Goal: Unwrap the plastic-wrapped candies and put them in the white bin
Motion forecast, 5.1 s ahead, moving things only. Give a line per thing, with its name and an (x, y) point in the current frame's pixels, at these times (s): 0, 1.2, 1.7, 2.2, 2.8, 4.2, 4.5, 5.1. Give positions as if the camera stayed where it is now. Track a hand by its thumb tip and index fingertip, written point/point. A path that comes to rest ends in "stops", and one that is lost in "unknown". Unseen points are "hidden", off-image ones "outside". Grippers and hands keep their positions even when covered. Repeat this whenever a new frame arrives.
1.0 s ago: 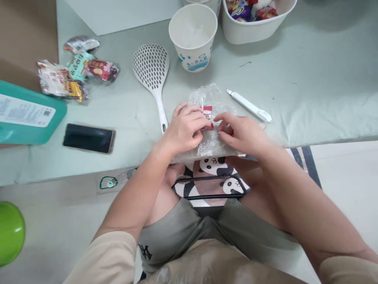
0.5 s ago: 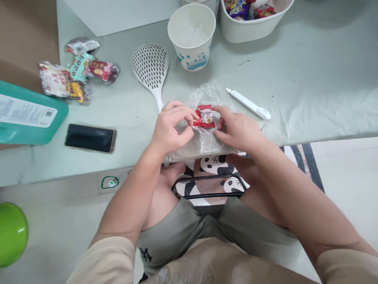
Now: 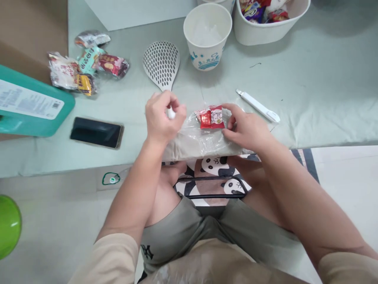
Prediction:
red wrapped candies: (211, 118) (208, 117) (206, 115) (207, 119) (223, 111) (271, 38) outside outside
clear plastic wrap: (204, 129) (207, 126) (208, 126) (207, 127) (206, 129) (214, 117) (214, 117) (215, 123)
left hand: (185, 112)/(180, 115) (192, 122)/(200, 108) (191, 132)/(200, 104) (191, 132)/(200, 104) (190, 131)/(201, 103) (217, 79)/(222, 77) (215, 74)/(215, 78) (203, 106)/(204, 82)
right hand: (227, 132)/(219, 109) (205, 119)/(205, 102) (207, 119)/(201, 108) (205, 117)/(199, 111) (218, 102)/(214, 95) (268, 11)/outside outside (234, 108)/(230, 96)

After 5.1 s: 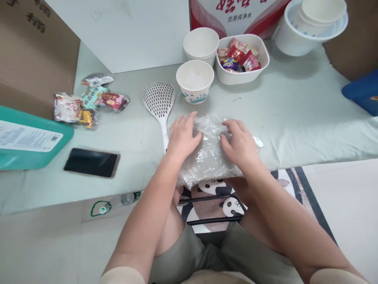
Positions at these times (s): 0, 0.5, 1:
clear plastic wrap: (208, 150) (210, 137) (208, 134)
left hand: (197, 133)/(197, 113) (189, 121)/(186, 121) (175, 120)/(169, 123)
right hand: (224, 135)/(220, 125) (228, 126)/(232, 116) (235, 121)/(237, 124)

